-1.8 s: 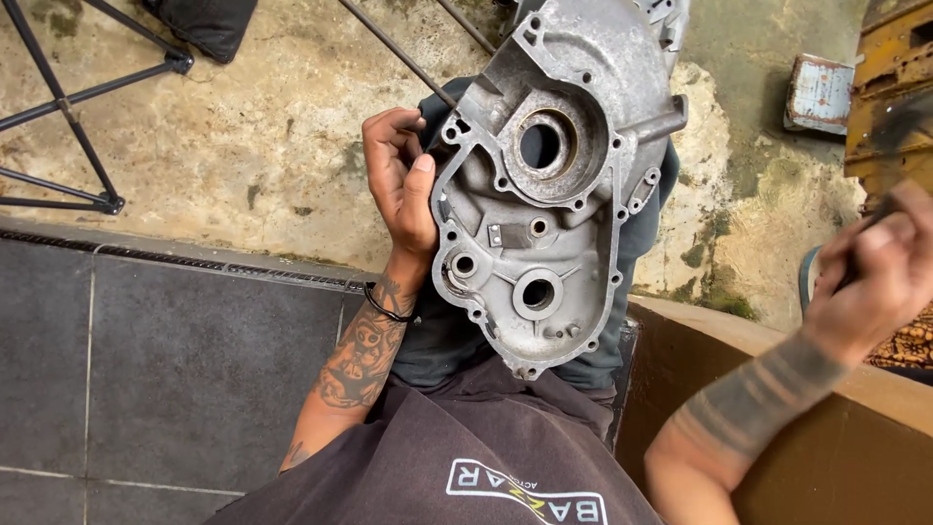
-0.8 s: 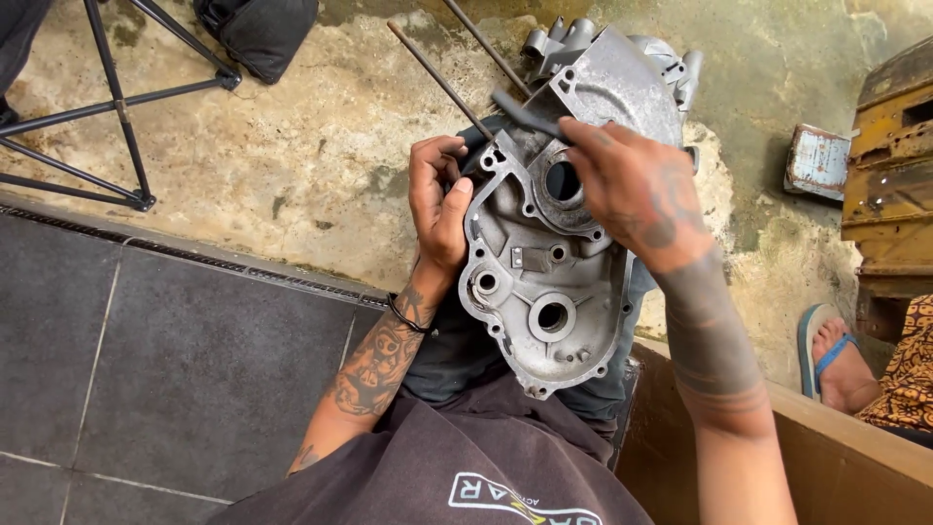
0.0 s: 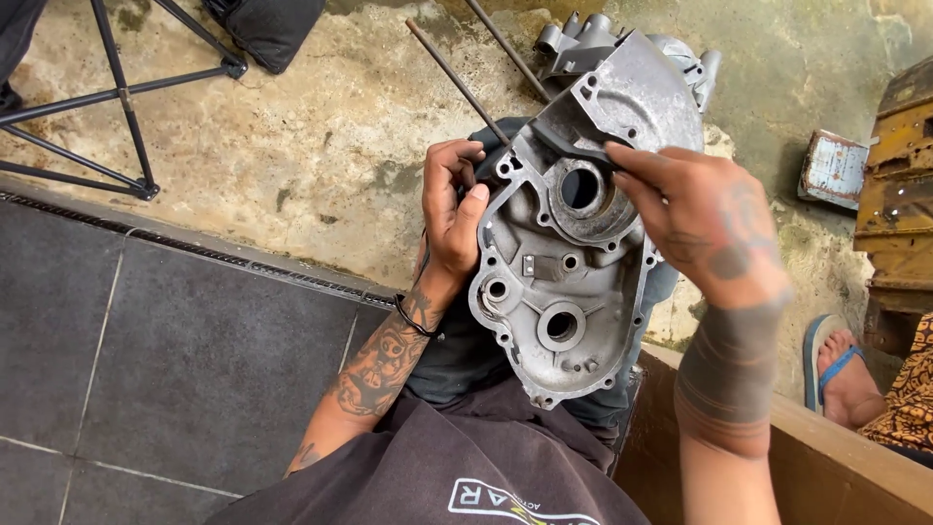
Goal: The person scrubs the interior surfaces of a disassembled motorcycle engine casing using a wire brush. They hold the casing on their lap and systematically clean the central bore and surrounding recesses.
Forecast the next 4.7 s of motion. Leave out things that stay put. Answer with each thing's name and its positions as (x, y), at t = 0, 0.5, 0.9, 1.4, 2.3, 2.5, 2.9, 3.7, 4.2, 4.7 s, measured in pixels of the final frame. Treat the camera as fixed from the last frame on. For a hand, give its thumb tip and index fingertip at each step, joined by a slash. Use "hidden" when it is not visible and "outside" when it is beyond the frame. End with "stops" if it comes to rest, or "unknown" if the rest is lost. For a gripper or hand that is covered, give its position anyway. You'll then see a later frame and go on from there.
black wire brush: (571, 147) (571, 151) (542, 147) (658, 101) (675, 91) (681, 134) (722, 178) (689, 194) (735, 202) (767, 260)
right hand: (606, 177)/(596, 148) (616, 180)/(600, 156) (594, 182)/(583, 154) (662, 158)/(664, 127) (692, 137)/(699, 103) (702, 177)/(703, 146) (745, 221)/(754, 194) (706, 240)/(711, 212) (740, 254)/(742, 224) (765, 307)/(764, 283)

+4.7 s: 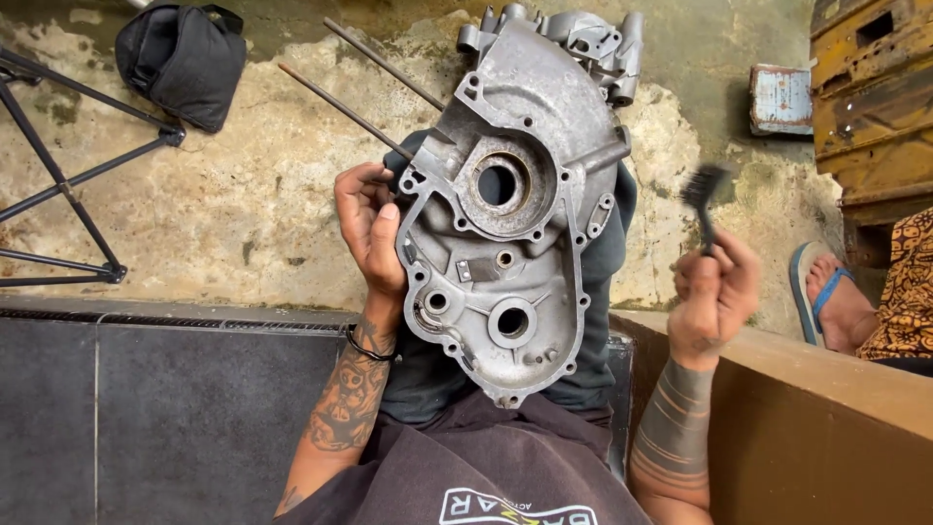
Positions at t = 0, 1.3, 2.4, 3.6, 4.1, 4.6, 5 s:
black wire brush: (704, 211) (629, 189) (637, 227) (650, 203) (571, 197) (562, 213) (554, 218)
left hand: (390, 209)/(381, 171) (392, 207)/(380, 169) (392, 204)/(378, 168) (411, 229)/(392, 173) (406, 220)/(389, 172) stops
right hand: (711, 259)/(708, 235) (659, 227)/(649, 209) (655, 264)/(647, 245) (664, 249)/(658, 227) (606, 237)/(597, 214) (600, 245)/(590, 221) (596, 253)/(586, 232)

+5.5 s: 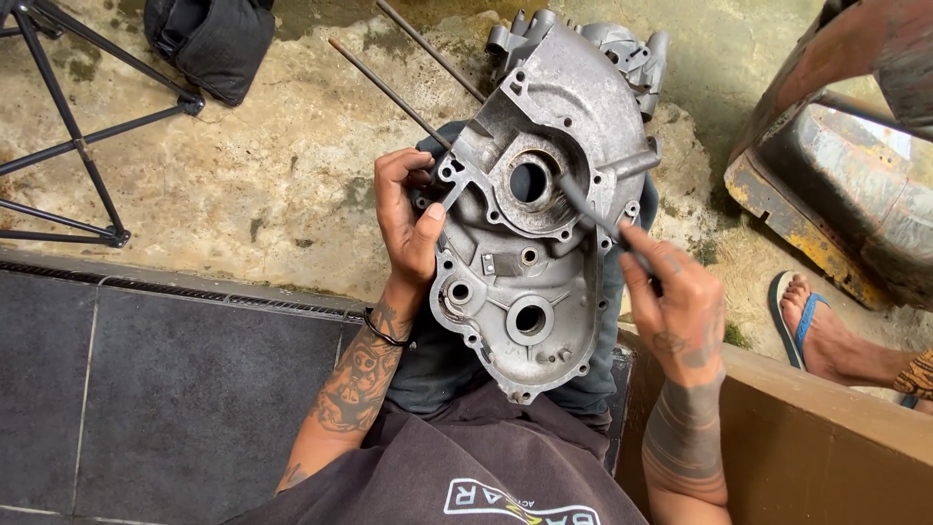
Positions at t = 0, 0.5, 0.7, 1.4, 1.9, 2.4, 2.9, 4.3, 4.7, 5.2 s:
black wire brush: (595, 216) (592, 220) (605, 220) (609, 222) (586, 223) (580, 202) (566, 162) (557, 207) (590, 227) (852, 330)
right hand: (627, 261)/(617, 239) (627, 262)/(617, 238) (637, 258)/(625, 233) (643, 261)/(633, 235) (630, 264)/(620, 238) (614, 241)/(609, 219) (591, 202)/(582, 176) (604, 236)/(594, 211) (633, 268)/(630, 231) (830, 338)/(842, 324)

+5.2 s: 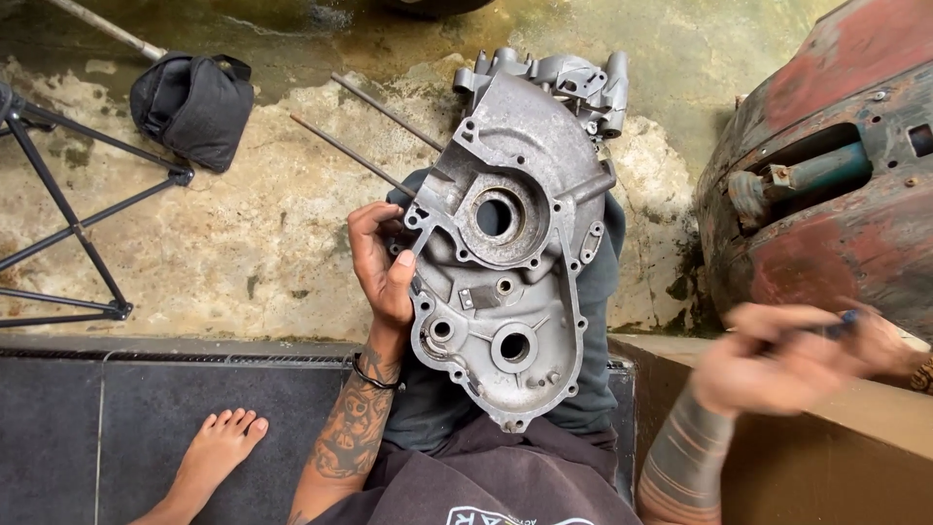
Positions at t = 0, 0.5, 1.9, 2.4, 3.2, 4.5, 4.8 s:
black wire brush: (824, 327) (657, 257) (478, 195) (462, 192) (604, 287) (619, 288) (610, 274)
right hand: (804, 337)/(814, 322) (676, 295)/(676, 277) (523, 214)/(504, 199) (510, 229)/(497, 206) (614, 304)/(598, 276) (655, 329)/(643, 300) (649, 312)/(630, 296)

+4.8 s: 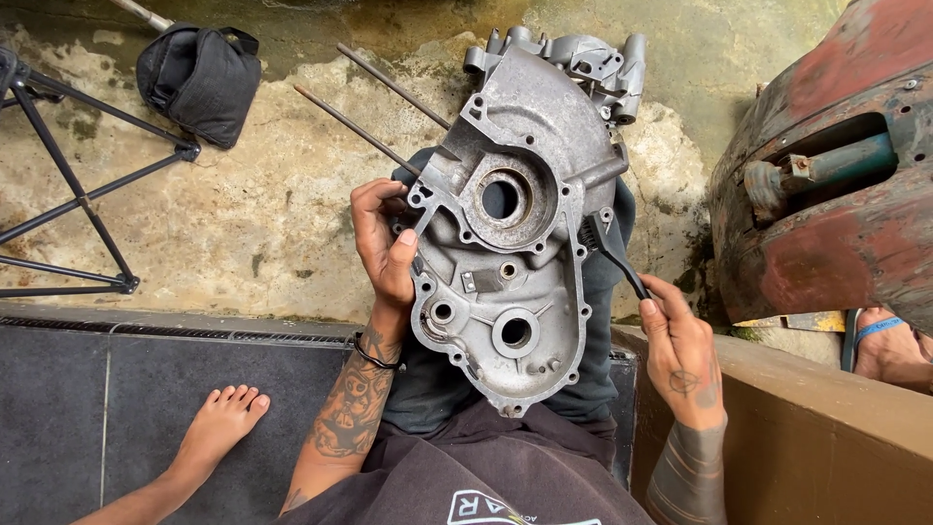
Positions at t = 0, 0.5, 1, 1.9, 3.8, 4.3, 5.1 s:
black wire brush: (617, 260) (704, 73) (701, 91) (711, 139) (561, 126) (588, 123) (526, 101)
right hand: (655, 300)/(636, 283) (704, 107)/(699, 127) (725, 84)/(746, 95) (731, 147)/(745, 144) (604, 157)/(596, 125) (634, 151)/(624, 122) (596, 115)/(571, 95)

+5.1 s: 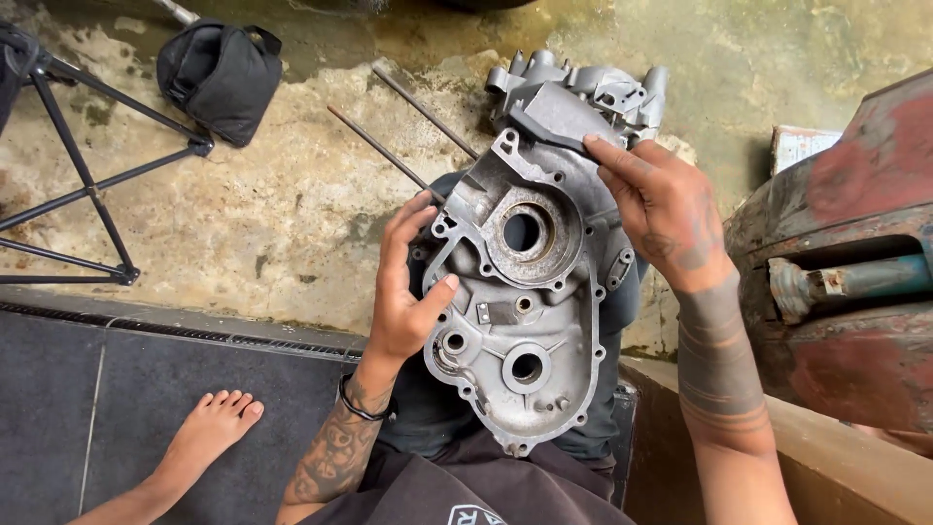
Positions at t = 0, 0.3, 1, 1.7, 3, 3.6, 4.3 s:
black wire brush: (554, 137) (590, 127) (696, 227) (685, 239) (652, 274) (658, 271) (684, 260)
right hand: (624, 158)/(600, 136) (634, 171)/(617, 150) (737, 253)/(727, 232) (720, 268)/(709, 246) (699, 301)/(688, 280) (705, 300)/(692, 286) (707, 293)/(704, 279)

